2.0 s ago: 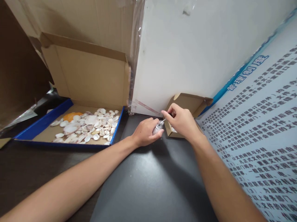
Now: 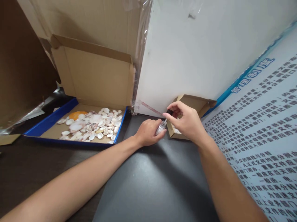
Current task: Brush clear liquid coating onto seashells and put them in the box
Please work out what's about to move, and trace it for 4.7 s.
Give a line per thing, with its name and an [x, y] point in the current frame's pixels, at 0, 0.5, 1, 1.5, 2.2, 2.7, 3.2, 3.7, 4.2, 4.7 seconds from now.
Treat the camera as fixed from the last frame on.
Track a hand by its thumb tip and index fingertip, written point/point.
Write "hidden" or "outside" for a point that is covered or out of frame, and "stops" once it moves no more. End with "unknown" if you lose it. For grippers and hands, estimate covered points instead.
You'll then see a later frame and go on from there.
small clear bottle: [161, 128] [159, 126] [160, 126] [161, 126] [160, 124] [159, 125] [155, 121] stops
black cap with brush: [169, 114] [169, 118] [172, 113] [180, 108] [179, 105] [176, 107] [178, 109] [182, 107] [179, 116] [161, 146]
small white seashell: hidden hidden hidden hidden hidden hidden hidden hidden [145, 145] [140, 149]
left hand: [165, 130]/[160, 129] [163, 128]/[159, 128] [164, 129]/[160, 128] [164, 128]/[160, 128] [163, 128]/[160, 128] [162, 128]/[159, 128] [157, 124]/[154, 123] [156, 126]/[152, 121] [147, 147]/[148, 143] [146, 148]/[141, 150]
right hand: [164, 114]/[168, 112] [164, 121]/[169, 119] [166, 115]/[167, 115] [174, 108]/[176, 108] [182, 102]/[174, 101] [176, 106]/[171, 106] [173, 109]/[171, 108] [178, 108]/[176, 106] [175, 116]/[176, 117] [157, 148]/[159, 145]

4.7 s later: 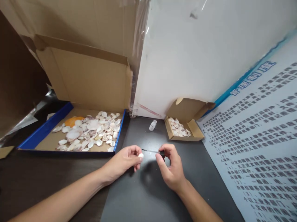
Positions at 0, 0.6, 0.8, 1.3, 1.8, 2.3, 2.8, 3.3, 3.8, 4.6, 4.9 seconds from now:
black cap with brush: [162, 153] [161, 158] [159, 161] [159, 164] [163, 159] [163, 159] [160, 161] [160, 164] [161, 163] [162, 164] [161, 165]
right hand: [158, 156]/[159, 152] [157, 161]/[158, 157] [154, 164]/[155, 160] [155, 165]/[156, 164] [156, 162]/[157, 160] [156, 163]/[157, 161] [156, 163]/[156, 161] [156, 165]/[155, 162] [156, 164]/[157, 161] [157, 164]/[158, 161] [156, 166]/[157, 162]

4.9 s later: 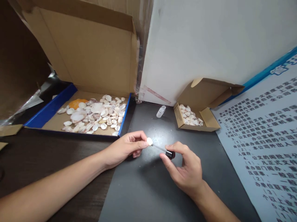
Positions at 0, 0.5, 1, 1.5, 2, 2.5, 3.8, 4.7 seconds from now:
black cap with brush: [170, 154] [173, 151] [170, 154] [171, 153] [171, 152] [171, 152] [169, 150] [169, 146]
left hand: [151, 143]/[146, 146] [150, 142]/[144, 145] [150, 141]/[144, 144] [150, 141]/[144, 144] [151, 143]/[147, 144] [152, 145]/[148, 147] [149, 141]/[147, 143] [152, 149]/[148, 149]
right hand: [163, 154]/[166, 150] [165, 153]/[168, 150] [164, 154]/[166, 151] [165, 151]/[167, 148] [165, 150]/[167, 147] [166, 151]/[167, 148] [163, 151]/[164, 151] [164, 147]/[165, 146]

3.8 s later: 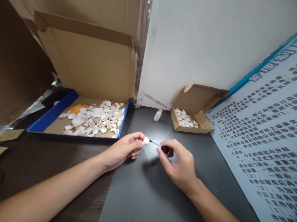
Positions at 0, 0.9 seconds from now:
left hand: [147, 142]/[145, 144] [149, 149]/[146, 149]

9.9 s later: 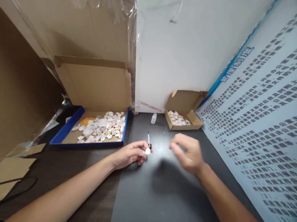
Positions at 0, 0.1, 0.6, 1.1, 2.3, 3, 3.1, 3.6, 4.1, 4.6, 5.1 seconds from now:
black cap with brush: [150, 146] [151, 147] [154, 149] [156, 136] [157, 136] [157, 137] [157, 136] [158, 137] stops
small white seashell: [148, 151] [148, 152] [149, 154] [141, 138] stops
left hand: [147, 155]/[147, 153] [148, 155]/[147, 153] [150, 157]/[149, 158] [143, 139]/[142, 141] stops

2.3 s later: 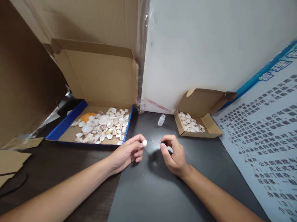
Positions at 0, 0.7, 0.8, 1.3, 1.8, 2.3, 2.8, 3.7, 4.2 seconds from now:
right hand: [162, 146]/[161, 143] [164, 145]/[161, 141] [163, 146]/[160, 142] [162, 146]/[160, 145] [163, 146]/[159, 145] [162, 146]/[159, 145] [163, 148]/[158, 146] [161, 148]/[162, 152] [160, 149]/[162, 153]

